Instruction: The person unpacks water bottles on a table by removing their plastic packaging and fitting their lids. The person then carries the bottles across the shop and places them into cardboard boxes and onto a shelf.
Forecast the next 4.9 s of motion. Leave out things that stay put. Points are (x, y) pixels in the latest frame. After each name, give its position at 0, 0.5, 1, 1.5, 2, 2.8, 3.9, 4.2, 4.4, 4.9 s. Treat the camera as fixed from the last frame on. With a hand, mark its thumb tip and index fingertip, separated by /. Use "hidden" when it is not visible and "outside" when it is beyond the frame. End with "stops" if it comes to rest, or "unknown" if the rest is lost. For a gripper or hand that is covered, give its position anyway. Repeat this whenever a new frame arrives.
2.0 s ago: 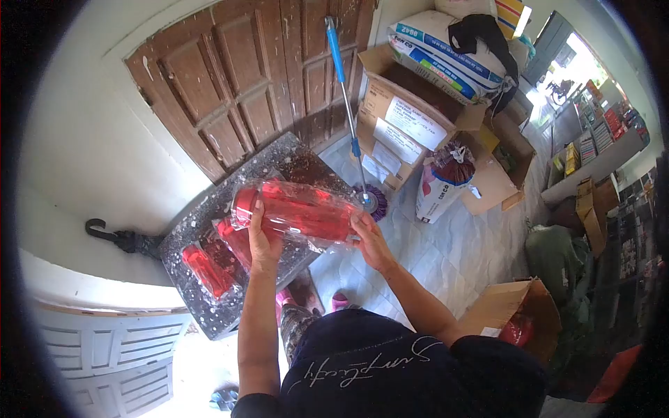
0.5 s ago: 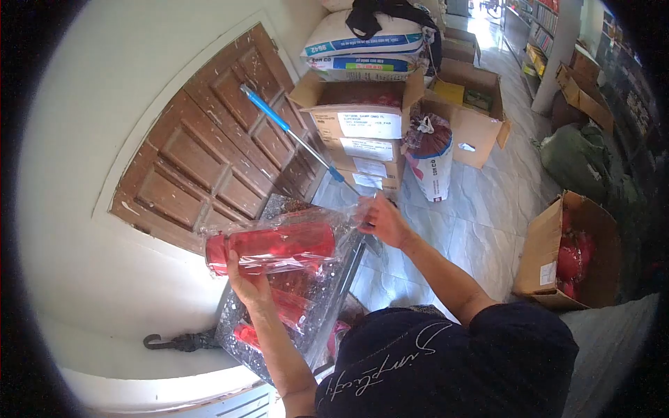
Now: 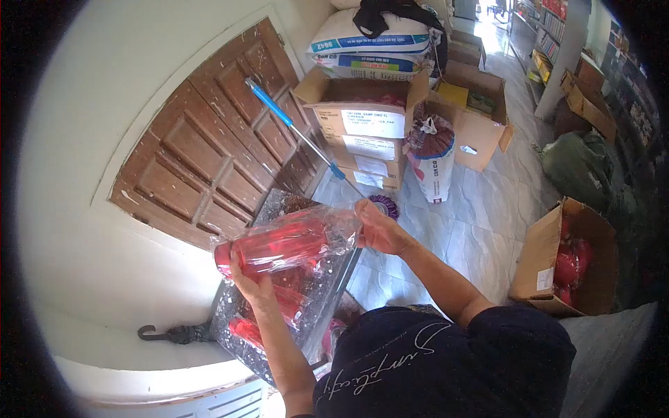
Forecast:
red water bottle: (277, 247) (268, 251) (275, 247) (273, 252) (280, 276) (302, 261) (291, 256) (278, 254) (275, 253) (277, 246)
clear plastic bag: (293, 241) (286, 241) (296, 238) (277, 252) (273, 275) (265, 257) (258, 260) (242, 254) (247, 253) (256, 254)
red bottle lid: (224, 259) (221, 273) (223, 262) (229, 274) (244, 298) (274, 268) (270, 269) (265, 268) (262, 267) (254, 264)
left hand: (231, 254)/(237, 243) (228, 271)/(230, 262) (229, 260)/(235, 248) (238, 267)/(240, 258) (232, 302)/(235, 292) (244, 262)/(245, 263) (250, 263)/(235, 255) (270, 250)/(267, 244) (262, 250)/(262, 250) (271, 277)/(248, 248)
right hand: (363, 213)/(354, 208) (368, 208)/(365, 204) (359, 210)/(351, 203) (319, 257)/(311, 224) (303, 276)/(298, 248) (316, 268)/(326, 244) (302, 264)/(309, 234) (274, 268)/(281, 240) (271, 267)/(278, 239) (286, 244)/(297, 222)

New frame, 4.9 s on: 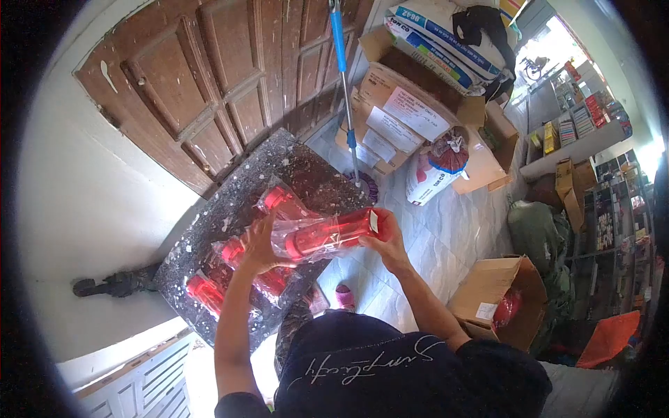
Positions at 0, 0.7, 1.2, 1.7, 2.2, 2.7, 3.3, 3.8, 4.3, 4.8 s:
red water bottle: (337, 232) (420, 235) (357, 239) (338, 262) (378, 312) (414, 338) (380, 338) (318, 366) (251, 374) (233, 367)
clear plastic bag: (305, 236) (278, 253) (268, 241) stops
red bottle lid: (293, 246) (390, 215) (324, 210) (373, 231) (409, 276) (483, 308) (429, 297) (353, 302) (262, 331) (241, 325)
round white strainer insert: hidden hidden hidden hidden hidden hidden hidden (319, 323) (243, 351) (233, 343)
left hand: (296, 259)/(270, 211) (269, 234)/(271, 226) (343, 263)/(326, 223) (346, 270)/(327, 234) (391, 324)/(376, 278) (426, 357)/(422, 304) (402, 353)/(381, 295) (331, 384)/(318, 333) (261, 386)/(247, 353) (244, 376)/(226, 346)
right hand: (360, 238)/(371, 211) (454, 247)/(443, 243) (391, 247)/(366, 252) (386, 229)/(369, 213) (406, 278)/(402, 269) (476, 330)/(474, 305) (438, 319)/(413, 286) (370, 305)/(335, 301) (266, 340)/(261, 317) (242, 337)/(235, 323)

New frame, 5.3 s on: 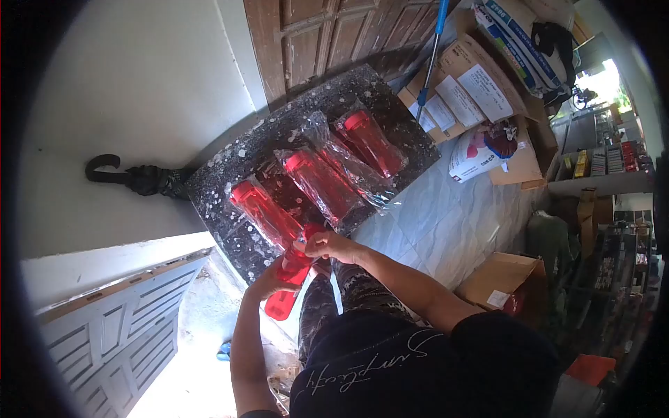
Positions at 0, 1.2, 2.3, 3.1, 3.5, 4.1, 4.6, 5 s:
red water bottle: (287, 282) (299, 231) (266, 263) (236, 258) (239, 257) (263, 268) stops
red bottle lid: (313, 232) (313, 232) (313, 232) (305, 235) (320, 251) (437, 287) (486, 285) (495, 295)
round white strainer insert: (300, 246) (291, 196) stops
gray carrying strap: hidden hidden (314, 228) hidden hidden hidden (491, 278) (494, 281)
left hand: (300, 291)/(295, 255) (285, 218)/(311, 224) (258, 266)/(258, 250) (262, 259)/(229, 252) (264, 262)/(231, 251) (404, 262)/(415, 259) (462, 256)/(469, 261) (476, 269)/(476, 271)
right hand: (307, 254)/(305, 251) (300, 207)/(294, 212) (303, 214)/(297, 211) (307, 250)/(313, 219) (322, 265)/(325, 232) (418, 303)/(419, 262) (499, 272)/(492, 267) (506, 270)/(497, 268)

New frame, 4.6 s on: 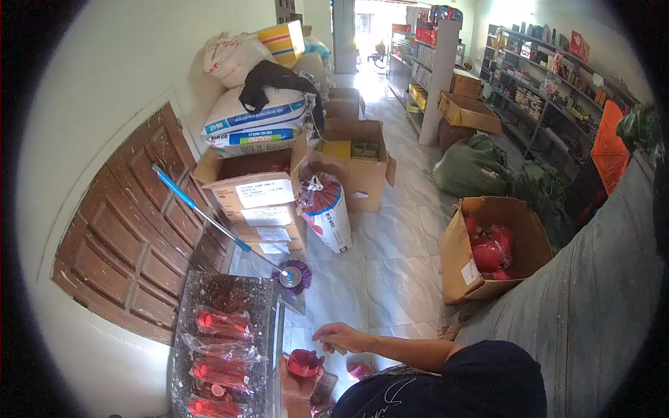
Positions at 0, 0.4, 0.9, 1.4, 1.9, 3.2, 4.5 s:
red bottle lid: (304, 364) (313, 366) (293, 366) (291, 366) (289, 372) (273, 378) (267, 373)
gray carrying strap: (320, 348) (327, 346) (299, 345) (299, 348) (294, 359) (291, 359) (280, 348)
left hand: (278, 358)/(299, 351) (286, 360)/(309, 353) (278, 362)/(287, 350) (295, 362)/(287, 350) (308, 360)/(290, 354) (290, 364)/(275, 361) (279, 367)/(265, 360)
right hand: (319, 339)/(314, 339) (323, 331)/(322, 333) (301, 345)/(292, 341) (295, 341)/(294, 342) (296, 353)/(294, 349) (293, 353)/(292, 350) (277, 356)/(286, 355)

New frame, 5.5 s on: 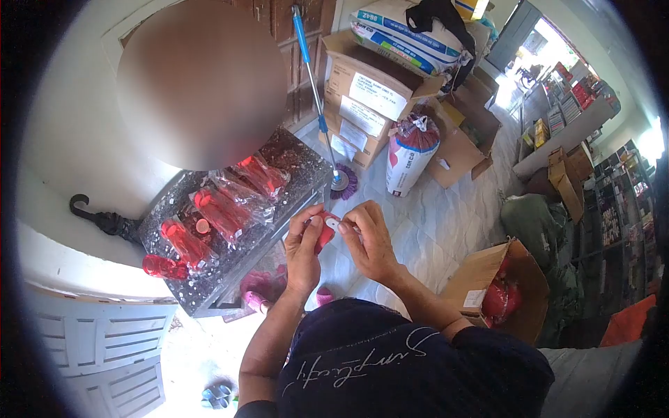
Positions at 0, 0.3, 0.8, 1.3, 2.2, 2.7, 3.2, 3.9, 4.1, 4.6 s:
red bottle lid: (321, 229) (318, 228) (315, 228) (311, 230) (317, 214) (310, 211) (280, 242) (211, 253) (195, 269) (192, 295)
gray carrying strap: (334, 225) (342, 227) (330, 223) (325, 223) (327, 212) (320, 224) (296, 241) (215, 243) hidden hidden
left hand: (315, 221)/(319, 210) (328, 228)/(326, 214) (323, 227)/(318, 213) (312, 225)/(310, 212) (310, 208)/(313, 197) (304, 206)/(307, 196) (269, 227)/(281, 221) (194, 243)/(210, 238) (180, 261)/(196, 257) (181, 287)/(191, 284)
right hand: (343, 228)/(347, 224) (342, 227)/(347, 226) (337, 226)/(337, 217) (331, 222)/(332, 215) (333, 209)/(337, 211) (334, 208)/(325, 217) (293, 240)/(300, 239) (216, 226)/(218, 231) (201, 233)/(202, 230) (199, 232)/(195, 229)

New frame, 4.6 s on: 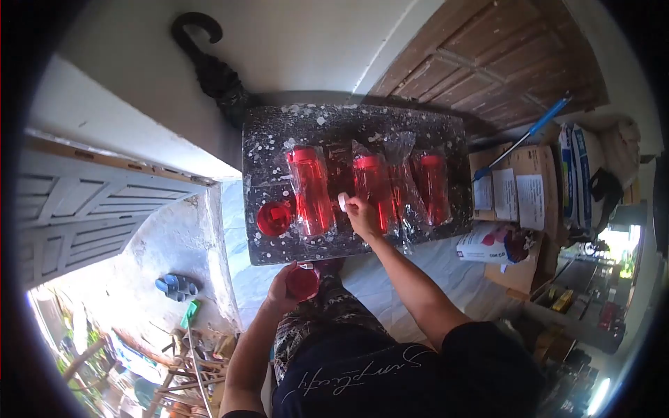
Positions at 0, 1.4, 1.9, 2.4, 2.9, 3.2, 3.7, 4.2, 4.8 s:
red water bottle: (275, 218) (275, 218) (275, 218) (275, 218) (275, 218) (275, 218) (274, 216) (272, 237) (356, 367)
red bottle lid: (302, 282) (265, 294) (259, 294) (260, 291) (288, 315) (299, 314) (326, 308) (353, 345) (394, 403)
round white strainer insert: (344, 202) (266, 224) (268, 219) (268, 224) (268, 224) (268, 224) (270, 220) (275, 250) hidden
left hand: (291, 263)/(305, 266) (255, 276)/(264, 274) (249, 274)/(260, 275) (244, 271)/(261, 273) (299, 339)/(284, 291) (305, 341)/(278, 289) (282, 241)/(248, 202) (289, 270)/(266, 234) (363, 402)/(378, 386)
right hand: (348, 206)/(346, 200) (268, 218)/(264, 204) (268, 210)/(267, 203) (287, 260)/(290, 254) (285, 342)/(286, 293) (295, 332)/(303, 291) (314, 321)/(337, 291) (341, 354)/(365, 333) (390, 417)/(408, 385)

